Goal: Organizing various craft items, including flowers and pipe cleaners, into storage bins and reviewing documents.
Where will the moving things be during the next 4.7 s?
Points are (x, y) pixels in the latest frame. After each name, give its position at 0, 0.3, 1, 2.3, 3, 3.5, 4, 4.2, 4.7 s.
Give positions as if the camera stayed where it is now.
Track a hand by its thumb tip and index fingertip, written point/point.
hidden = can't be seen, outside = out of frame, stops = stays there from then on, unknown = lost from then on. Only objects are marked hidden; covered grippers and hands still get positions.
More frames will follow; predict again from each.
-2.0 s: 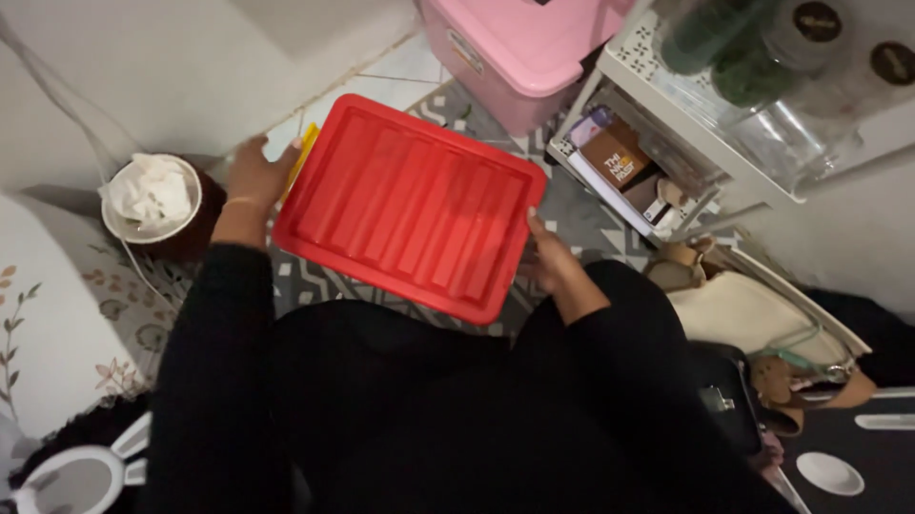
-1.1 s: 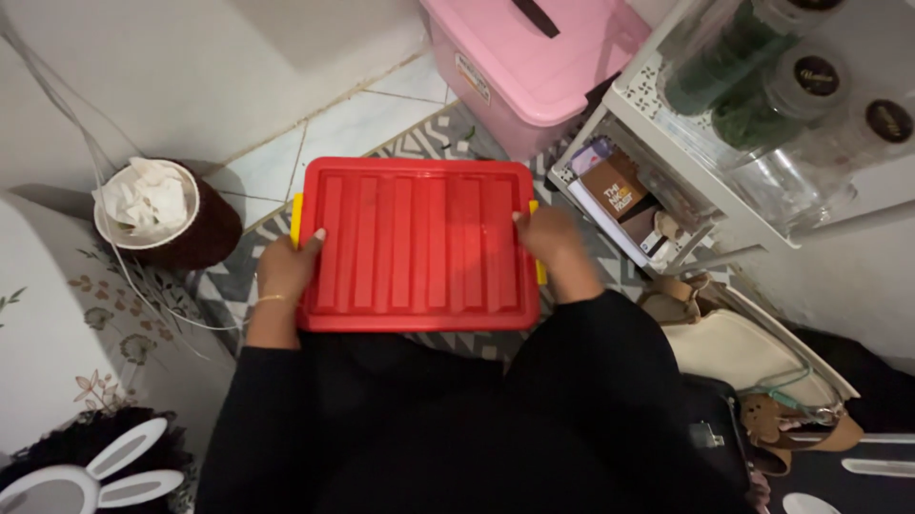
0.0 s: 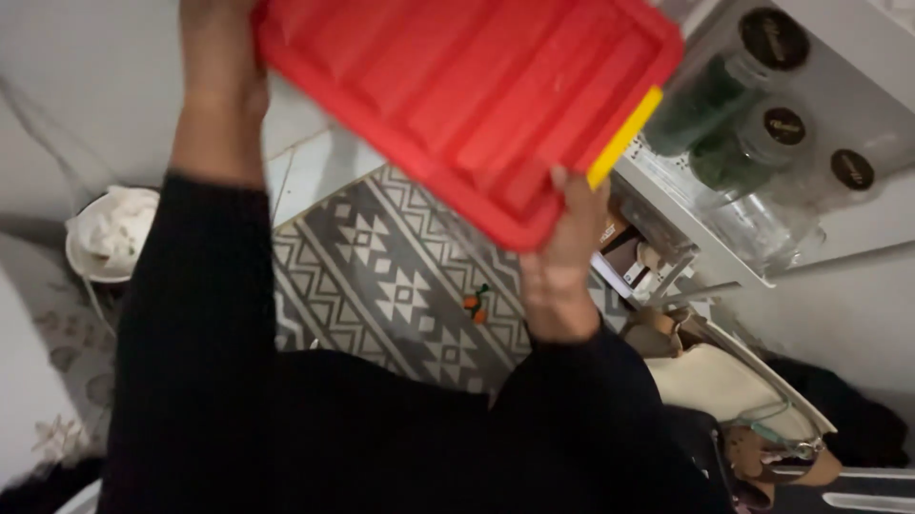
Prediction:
clear storage box with red lid: (465, 83) (509, 12) outside (535, 62) stops
clear plastic wrapper: hidden (465, 196) (465, 196) (465, 196) (431, 255) (400, 319) (379, 323) (379, 305) (398, 325)
orange and green pipe cleaner scrap: (476, 303) (476, 303) (476, 303) (476, 303) (476, 303) (476, 303) (463, 306) (471, 300) (423, 338)
small dark brown scrap: hidden (472, 200) (472, 200) (472, 200) (460, 254) hidden hidden hidden hidden
left hand: (250, 17)/outside (422, 11)/outside outside (421, 303)/(420, 289) (441, 291)/(446, 280) (382, 325)/(392, 312) (364, 311)/(366, 309) (361, 308)/(363, 302) (354, 287)/(390, 296)
right hand: (551, 174)/(569, 134) (547, 86)/(571, 66) (642, 18)/(637, 8) (425, 200)/(423, 197) (472, 260)/(462, 247) (452, 271)/(447, 255) (459, 317)/(460, 308) (464, 301)/(466, 299) (422, 314)/(418, 310)

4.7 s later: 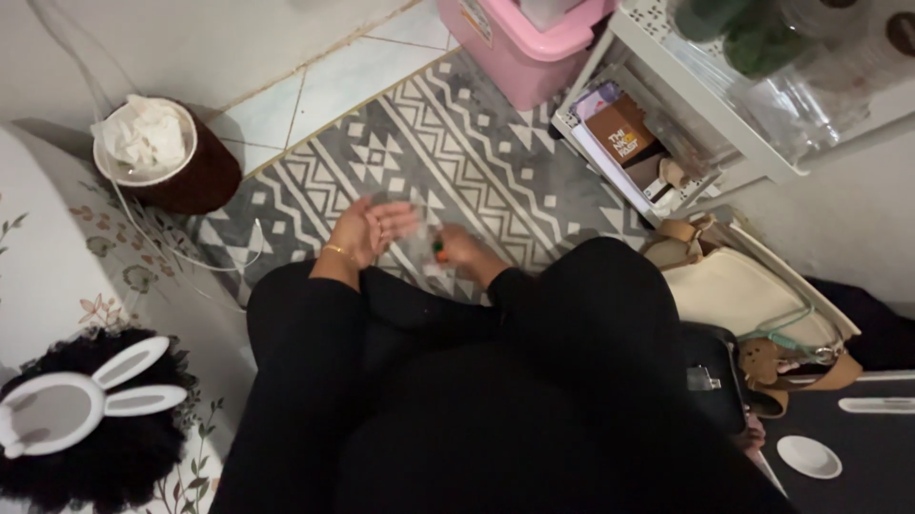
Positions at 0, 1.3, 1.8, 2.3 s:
small brown waste bin with white rim: (154, 148) (154, 148) (227, 139) (445, 219)
clear plastic wrapper: (415, 236) (425, 243) (386, 146) (428, 202)
orange and green pipe cleaner scrap: (439, 251) hidden hidden (423, 222)
left hand: (372, 191)/(406, 202) (266, 172)/(236, 162) (237, 181)/(213, 166) (411, 232)/(397, 208)
right hand: (438, 230)/(434, 227) (460, 233)/(457, 222) (448, 147)/(447, 140) (441, 241)/(442, 231)

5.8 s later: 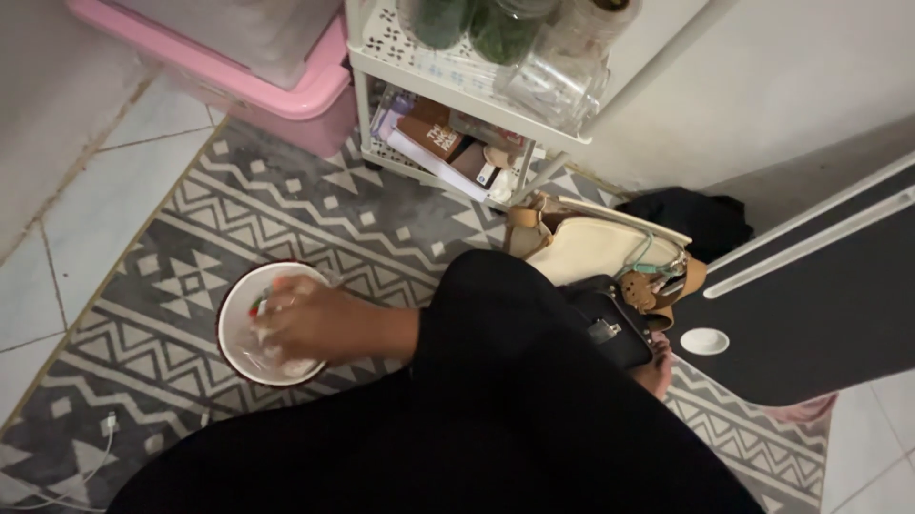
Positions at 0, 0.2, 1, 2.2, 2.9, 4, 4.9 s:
small brown waste bin with white rim: (274, 323) (274, 323) (274, 323) (295, 307) (180, 299) (68, 325) outside
clear plastic wrapper: (272, 321) outside stops
orange and green pipe cleaner scrap: (259, 307) outside stops
white tiered rolling cart: (479, 86) (479, 86) (487, 68) (512, 66) stops
right hand: (283, 336)/(273, 323) (430, 206)/(430, 193) (544, 143)/(535, 152) (422, 200)/(443, 180) (327, 216)/(307, 191) (317, 285)/(293, 262) (222, 181)/(215, 147)

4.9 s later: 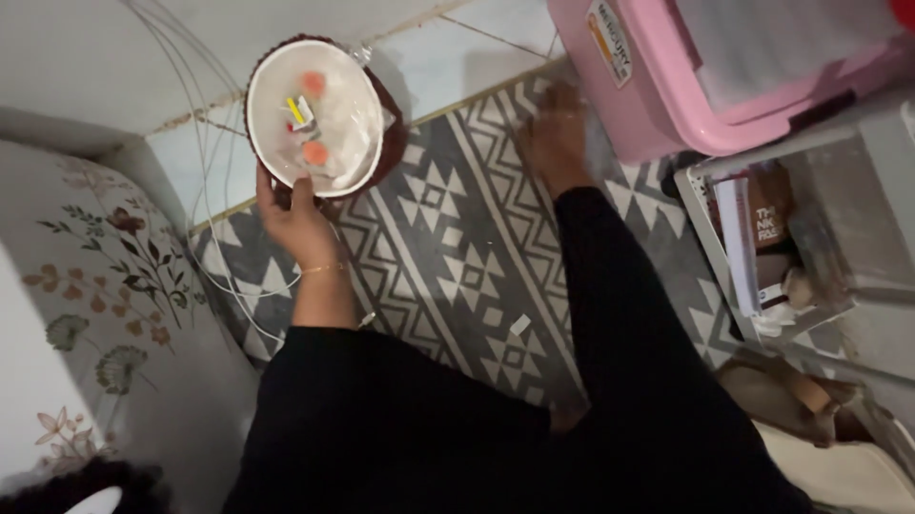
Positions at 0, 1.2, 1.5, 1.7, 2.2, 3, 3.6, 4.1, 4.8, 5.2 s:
small brown waste bin with white rim: (317, 119) (315, 100) (332, 112) (354, 122) (443, 198) (451, 226) (451, 226) (451, 226) (453, 212) (413, 211)
left hand: (305, 175)/(263, 151) (309, 165)/(270, 142) (312, 168)/(276, 139) (325, 176)/(296, 143) (397, 210)/(380, 176) (485, 372)/(474, 363) (463, 306)/(458, 301) (391, 264)/(389, 256) (414, 223)/(403, 191) (377, 223)/(375, 193)
right hand: (518, 126)/(540, 93) (458, 171)/(448, 131) (478, 191)/(468, 177) (484, 176)/(478, 168) (541, 302)/(539, 288) (544, 364)/(538, 358) (524, 337)/(510, 337) (444, 384)/(422, 357) (501, 347)/(543, 286) (541, 250)/(539, 239)

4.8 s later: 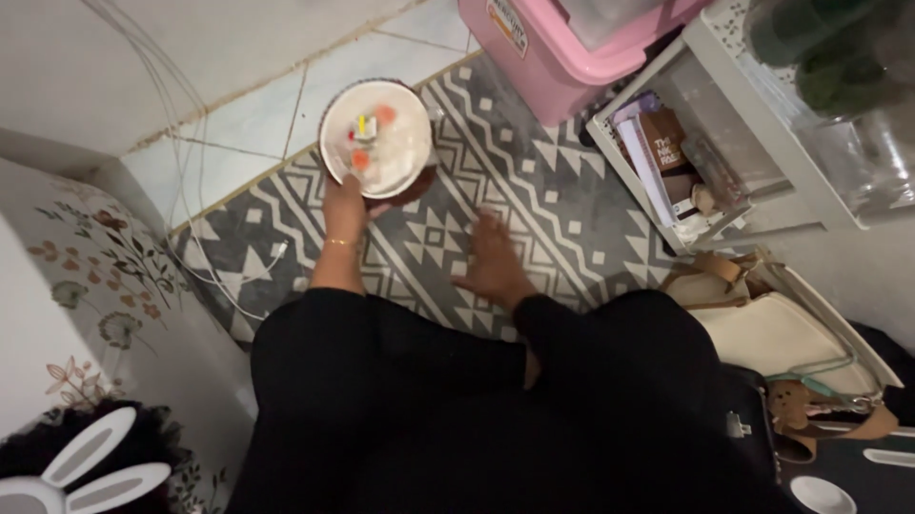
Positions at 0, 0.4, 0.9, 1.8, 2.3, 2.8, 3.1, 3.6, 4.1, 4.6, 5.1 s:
small brown waste bin with white rim: (376, 138) (342, 135) (344, 114) (358, 131) (378, 135) (385, 161) (433, 188) (435, 206) (378, 181) (389, 212) (403, 205)
small white paper scrap: (472, 261) (472, 261) (472, 261) (472, 261) (491, 228) (517, 185) (463, 174) (368, 235) stops
left hand: (356, 177)/(345, 158) (325, 178)/(321, 160) (330, 166)/(327, 145) (341, 175)/(339, 156) (350, 178)/(343, 151) (351, 194)/(343, 165) (387, 202)/(384, 178) (400, 211)/(394, 190) (351, 203)/(341, 179) (357, 226)/(350, 201) (366, 223)/(364, 204)
right hand: (454, 278)/(478, 219) (471, 190)/(468, 183) (437, 200)/(470, 165) (503, 183)/(505, 165) (474, 240)/(467, 224) (511, 198)/(505, 186) (463, 181)/(452, 167) (452, 202)/(442, 196) (457, 250)/(484, 204) (463, 249)/(457, 236) (465, 236)/(465, 235)

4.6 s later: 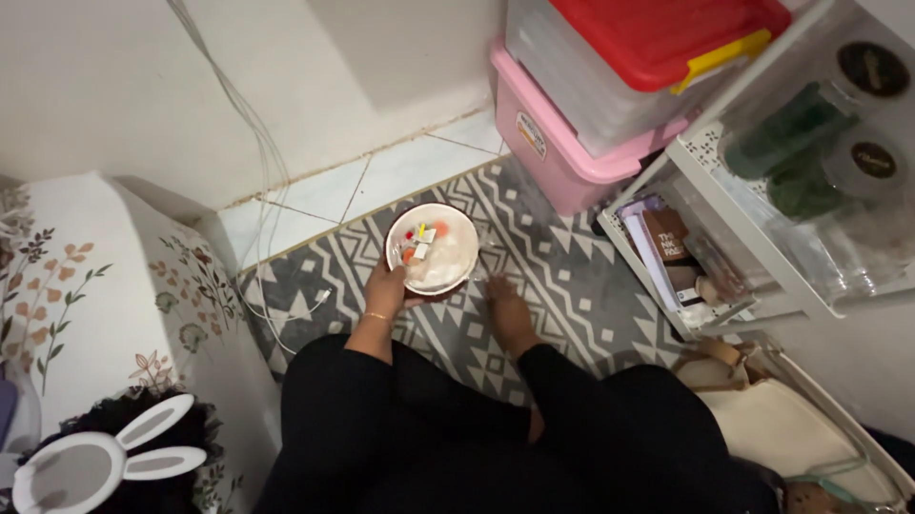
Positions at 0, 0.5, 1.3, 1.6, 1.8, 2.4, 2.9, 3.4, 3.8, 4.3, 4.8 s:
small brown waste bin with white rim: (432, 250) (441, 244) (466, 265) (435, 238) (403, 229) (417, 233) (414, 223) (482, 245) (518, 311) (508, 307) (531, 300)
empty clear plastic jar: (844, 260) (844, 260) (844, 260) (844, 260) (844, 260) (844, 260) (844, 260) (844, 260) (844, 260) (832, 216) (782, 180)
left hand: (402, 267)/(397, 247) (410, 265)/(409, 251) (434, 276)/(429, 252) (410, 262)/(407, 243) (386, 259)/(377, 243) (394, 253)/(386, 237) (393, 245)/(384, 226) (453, 266)/(455, 251) (479, 304)/(483, 278) (471, 309)/(472, 281) (491, 299)/(498, 275)
right hand: (491, 299)/(487, 287) (494, 288)/(493, 287) (462, 271)/(450, 266) (533, 231)/(529, 221) (538, 285)/(547, 278) (493, 271)/(495, 269) (520, 237)/(521, 239) (511, 238)/(507, 229) (689, 249)/(719, 228) (757, 231)/(827, 223) (775, 213)/(854, 212)

